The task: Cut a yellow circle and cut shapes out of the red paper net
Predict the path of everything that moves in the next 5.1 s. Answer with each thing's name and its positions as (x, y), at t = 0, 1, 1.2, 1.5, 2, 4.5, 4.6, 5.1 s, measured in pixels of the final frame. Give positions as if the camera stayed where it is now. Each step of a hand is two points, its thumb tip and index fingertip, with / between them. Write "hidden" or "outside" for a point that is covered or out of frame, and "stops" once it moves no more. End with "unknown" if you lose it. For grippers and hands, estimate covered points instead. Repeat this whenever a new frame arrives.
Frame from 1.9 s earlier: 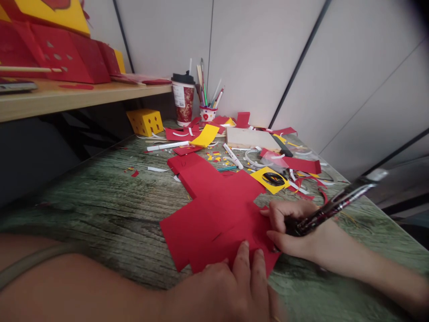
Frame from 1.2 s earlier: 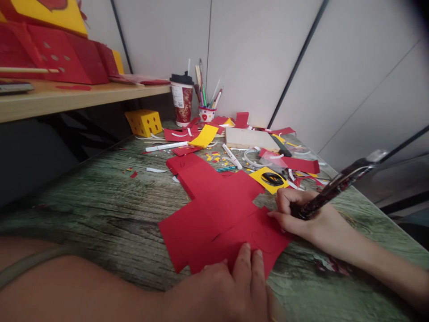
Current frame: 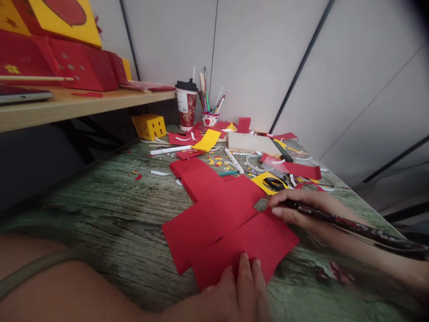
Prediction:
black patterned pen: (342, 224) (367, 180) (357, 201) (340, 218) (331, 218) (346, 221) (346, 220) (347, 217)
red rectangular paper piece: (245, 249) (276, 240) (282, 238) (277, 247) (275, 250) hidden (274, 249) (274, 247)
right hand: (273, 214)/(269, 209) (325, 175)/(307, 179) (307, 199)/(304, 203) (266, 235)/(285, 239) (263, 233)/(285, 241) (268, 227)/(292, 238) (268, 227)/(292, 238) (272, 229)/(294, 236)

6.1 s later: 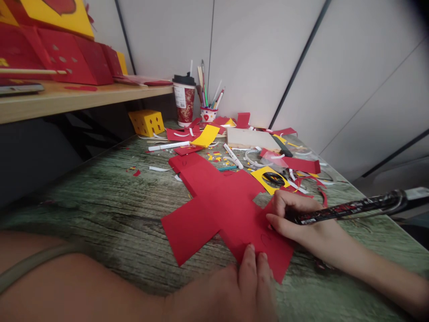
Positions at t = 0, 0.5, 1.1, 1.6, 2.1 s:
black patterned pen: (349, 209) (348, 216) (357, 222) (358, 219) (353, 203)
left hand: (249, 298)/(269, 281) (248, 300)/(270, 282) (256, 295)/(271, 278) (258, 286)/(279, 280) (253, 280)/(271, 273)
right hand: (267, 215)/(288, 225) (271, 214)/(289, 223) (276, 216)/(296, 226) (276, 215)/(296, 225) (282, 220)/(304, 227)

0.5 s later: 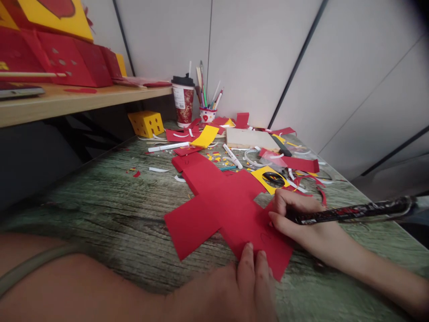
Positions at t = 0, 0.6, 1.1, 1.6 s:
black patterned pen: (345, 214) (354, 220) (356, 217) (350, 201)
left hand: (248, 298)/(269, 280) (255, 293)/(271, 276) (257, 284)/(279, 278) (252, 278)/(270, 272)
right hand: (270, 213)/(288, 221) (275, 216)/(294, 225) (275, 214)/(295, 224) (282, 219)/(303, 225)

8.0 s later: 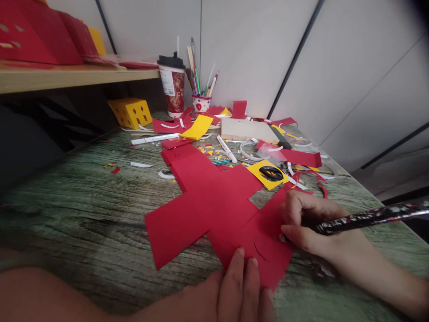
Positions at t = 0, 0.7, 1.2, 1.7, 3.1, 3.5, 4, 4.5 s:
black patterned pen: (359, 220) (356, 230) (360, 225) (361, 226) (357, 229) (353, 231) (353, 230) (357, 228)
left hand: (246, 303)/(266, 293) (241, 296)/(263, 288) (241, 295)/(263, 287) (239, 290)/(264, 285) (238, 298)/(263, 289) stops
right hand: (281, 224)/(305, 235) (267, 236)/(286, 243) (273, 244)/(298, 250) (274, 245)/(300, 251) (268, 239)/(291, 245) (263, 234)/(284, 241) (266, 231)/(285, 241) (269, 229)/(291, 239)

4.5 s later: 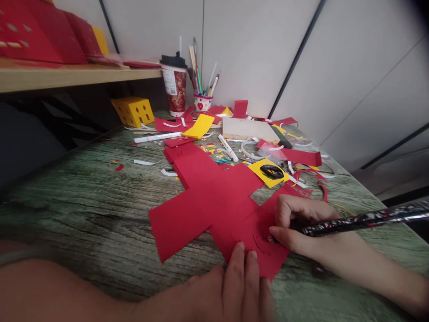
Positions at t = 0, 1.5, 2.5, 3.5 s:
black patterned pen: (355, 223) (358, 225) (362, 218) (363, 205)
red rectangular paper piece: (271, 229) (272, 230) (273, 230) (315, 278)
left hand: (240, 288)/(262, 281) (239, 289)/(263, 282) (243, 288)/(265, 281) outside/(269, 287)
right hand: (269, 225)/(291, 234) (273, 212)/(295, 225) (278, 228)/(305, 239) (286, 194)/(298, 215)

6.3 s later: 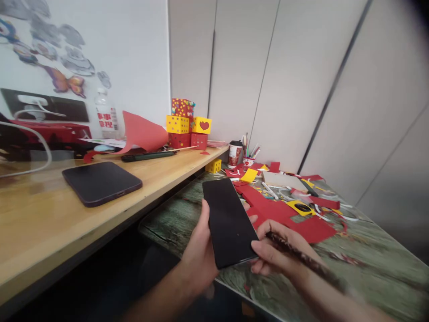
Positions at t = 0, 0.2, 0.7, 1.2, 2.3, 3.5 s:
black patterned pen: (305, 259) (316, 300) (322, 307) (322, 306) (333, 277) (276, 181)
silver-edged smartphone: (229, 222) (240, 230) (252, 247) (251, 251) (255, 261) (233, 225)
left hand: (210, 199)/(245, 203) (220, 209)/(260, 215) (233, 219)/(277, 228) (234, 224)/(272, 236) (241, 222)/(274, 235) (218, 197)/(249, 212)
right hand: (256, 240)/(263, 241) (268, 269)/(266, 247) (280, 281)/(277, 232) (290, 277)/(277, 233) (296, 238)/(282, 218) (249, 183)/(248, 188)

